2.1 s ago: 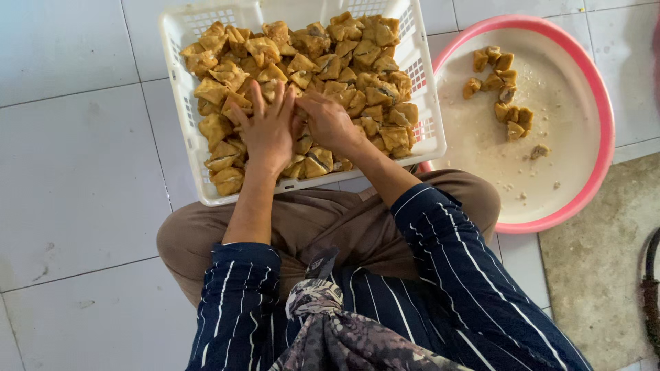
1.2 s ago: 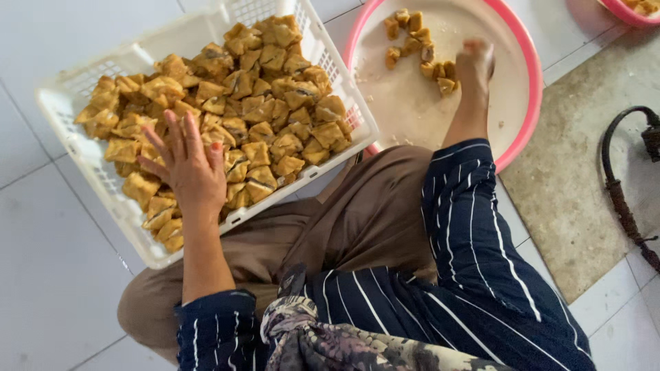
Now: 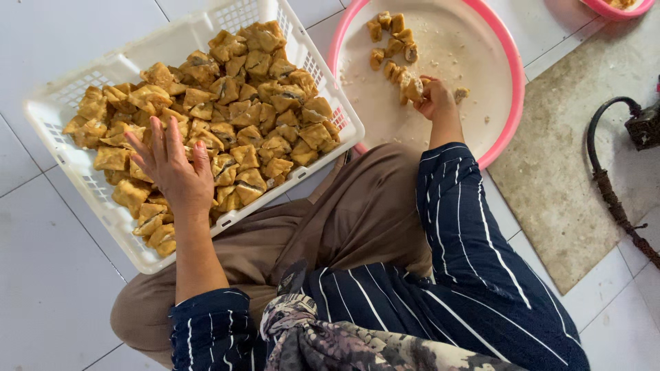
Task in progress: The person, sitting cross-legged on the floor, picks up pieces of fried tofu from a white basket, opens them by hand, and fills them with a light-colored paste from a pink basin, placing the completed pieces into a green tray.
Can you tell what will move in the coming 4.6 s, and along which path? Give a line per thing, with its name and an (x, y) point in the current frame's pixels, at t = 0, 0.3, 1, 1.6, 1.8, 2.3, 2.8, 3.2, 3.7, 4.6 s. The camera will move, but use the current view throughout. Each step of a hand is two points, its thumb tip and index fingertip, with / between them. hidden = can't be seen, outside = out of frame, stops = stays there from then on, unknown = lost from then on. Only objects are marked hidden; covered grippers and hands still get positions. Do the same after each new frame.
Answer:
fried tofu piece: (411, 90) (406, 97) (402, 83) (232, 145) (220, 149) (231, 142) (221, 162) (221, 172) (220, 124) (195, 124)
left hand: (198, 141)/(171, 119) (197, 143)/(170, 120) (197, 139)/(177, 117) (255, 157)/(234, 120) (236, 146)/(226, 124) (264, 161)/(239, 134) (255, 162)/(235, 138) (255, 160)/(246, 147) (193, 148)/(178, 132) (211, 154)/(196, 140)
right hand: (422, 92)/(421, 76) (406, 77)/(420, 80) (398, 77)/(404, 72) (259, 147)/(253, 126) (256, 148)/(246, 125) (260, 137)/(266, 118) (241, 152)/(228, 131) (252, 176)/(228, 158) (234, 124)/(228, 106) (222, 128)/(198, 110)

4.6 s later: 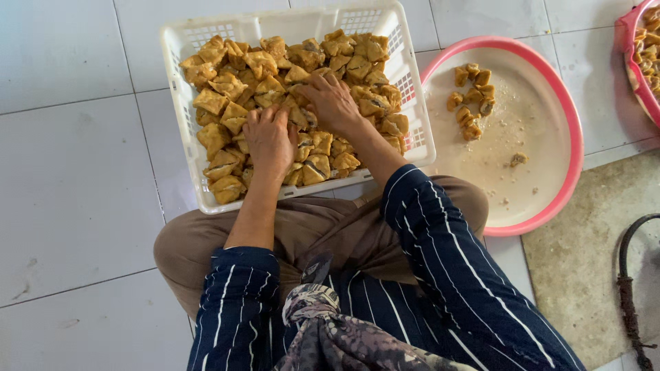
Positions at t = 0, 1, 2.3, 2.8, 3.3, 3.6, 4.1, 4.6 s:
fried tofu piece: (471, 129) (471, 129) (331, 135) (338, 118) (326, 128) (323, 136) (359, 70) (344, 73)
left hand: (292, 128)/(285, 111) (291, 115)/(289, 95) (338, 141)/(337, 111) (327, 143)/(327, 112) (330, 137)/(321, 112) (333, 137)/(326, 126) (306, 120)/(302, 104) (305, 119)/(301, 104)
right hand: (309, 109)/(296, 86) (479, 99)/(489, 94) (338, 140)/(335, 125) (347, 127)/(349, 103) (336, 154)/(324, 116) (330, 143)/(322, 123) (353, 79)/(359, 63) (350, 83)/(340, 70)

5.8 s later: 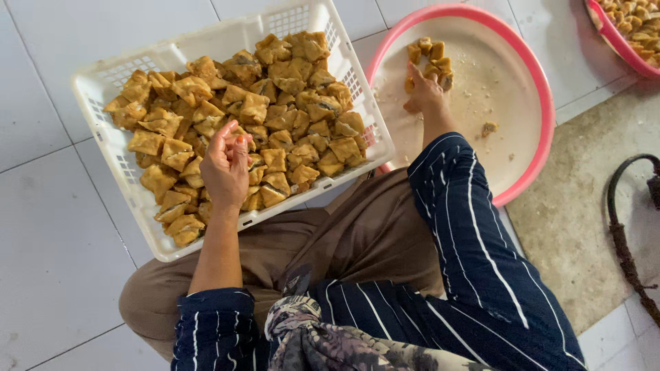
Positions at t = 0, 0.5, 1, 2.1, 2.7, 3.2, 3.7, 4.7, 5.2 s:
pink-rimmed basin: (460, 107) (460, 107) (460, 107) (460, 107) (460, 107) (460, 107) (460, 107) (464, 113) (460, 91)
fried tofu piece: (411, 103) (412, 80) (270, 155) (259, 147) (227, 96) (207, 69) (214, 67) hidden hidden
left hand: (240, 138)/(234, 123) (242, 140)/(240, 128) (268, 154)/(272, 135) (264, 151)/(258, 123) (239, 145)/(229, 120) (222, 141)/(214, 120) (221, 141)/(214, 119) (217, 149)/(210, 132) (215, 142)/(207, 126)
right hand: (408, 108)/(410, 62) (403, 69)/(406, 60) (279, 162)/(250, 133) (272, 165)/(257, 127) (248, 94)/(243, 84) (227, 72)/(218, 51) (224, 57)/(228, 51) (372, 89)/(379, 90) (415, 172)/(415, 163)

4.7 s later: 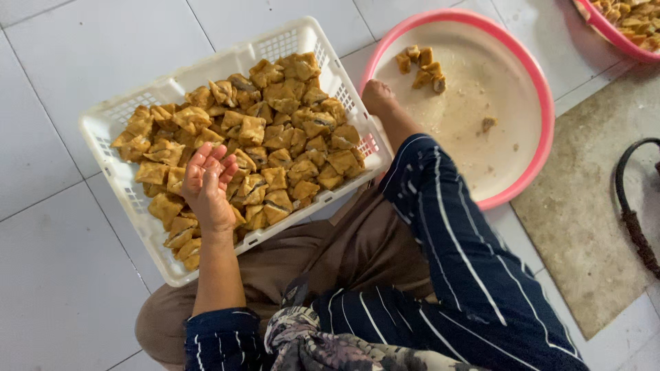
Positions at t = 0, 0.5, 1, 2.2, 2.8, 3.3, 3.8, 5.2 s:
pink-rimmed basin: (457, 109) (450, 88) (435, 103) stops
fried tofu piece: hidden hidden (399, 123) (264, 133) (246, 147) (242, 150) (315, 73) hidden
left hand: (215, 162)/(207, 147) (213, 156)/(205, 141) (211, 156)/(204, 140) (225, 154)/(235, 151) (248, 158)/(255, 156) (248, 158)/(250, 159) (217, 153)/(215, 141) (208, 147)/(206, 139)
right hand: (364, 94)/(371, 94) (413, 171)/(413, 162) (393, 127)/(392, 98) (273, 142)/(269, 119) (258, 152)/(255, 137) (258, 156)/(250, 142) (313, 84)/(314, 64) (399, 153)/(392, 130)

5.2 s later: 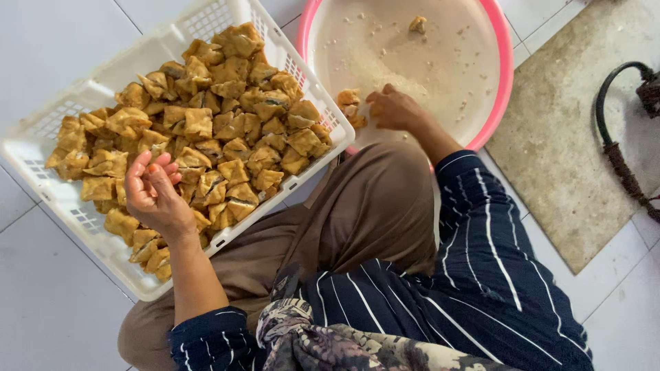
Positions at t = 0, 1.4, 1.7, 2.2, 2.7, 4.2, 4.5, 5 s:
fried tofu piece: (373, 110) (216, 156) (218, 153) (229, 154) (232, 151) hidden hidden hidden
fried tofu piece: (351, 107) (351, 107) (351, 107) (351, 107) (351, 107) (351, 107) (355, 112) (349, 89)
left hand: (152, 165)/(150, 156) (195, 166)/(188, 146) (203, 169)/(192, 147) (205, 171)/(199, 149) (230, 176)/(208, 152) (172, 168)/(157, 151) (179, 167)/(163, 149) (197, 163)/(182, 144)
right hand: (374, 127)/(364, 102) (232, 163)/(215, 138) (232, 160)/(224, 139) (244, 147)/(232, 133) (225, 162)/(228, 139) (283, 43)/(270, 26) (353, 136)/(347, 109) (346, 89)/(346, 87)

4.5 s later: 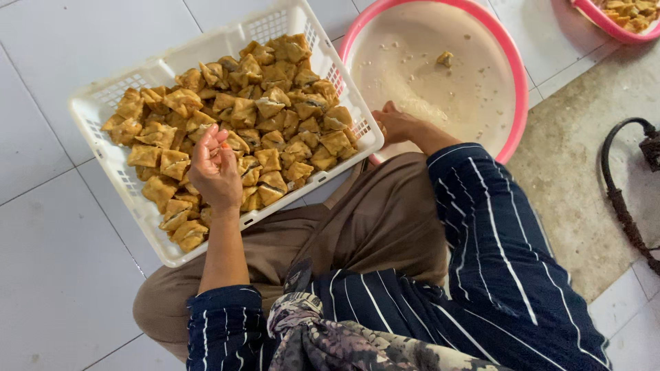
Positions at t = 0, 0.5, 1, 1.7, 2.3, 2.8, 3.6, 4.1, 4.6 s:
fried tofu piece: (381, 128) (378, 108) (278, 142) (252, 157) (246, 155) (246, 161) (288, 82) (310, 63) hidden
left hand: (224, 146)/(216, 127) (243, 145)/(234, 125) (274, 159)/(263, 128) (273, 157)/(259, 131) (262, 156)/(253, 136) (258, 158)/(249, 128) (232, 152)/(227, 129) (247, 154)/(240, 136) (227, 153)/(229, 135)
right hand: (375, 150)/(373, 125) (375, 107)/(376, 104) (284, 145)/(286, 119) (276, 148)/(277, 133) (275, 145)/(276, 134) (274, 163)/(258, 141) (299, 85)/(290, 67) (299, 71)/(295, 58) (430, 56)/(441, 56)

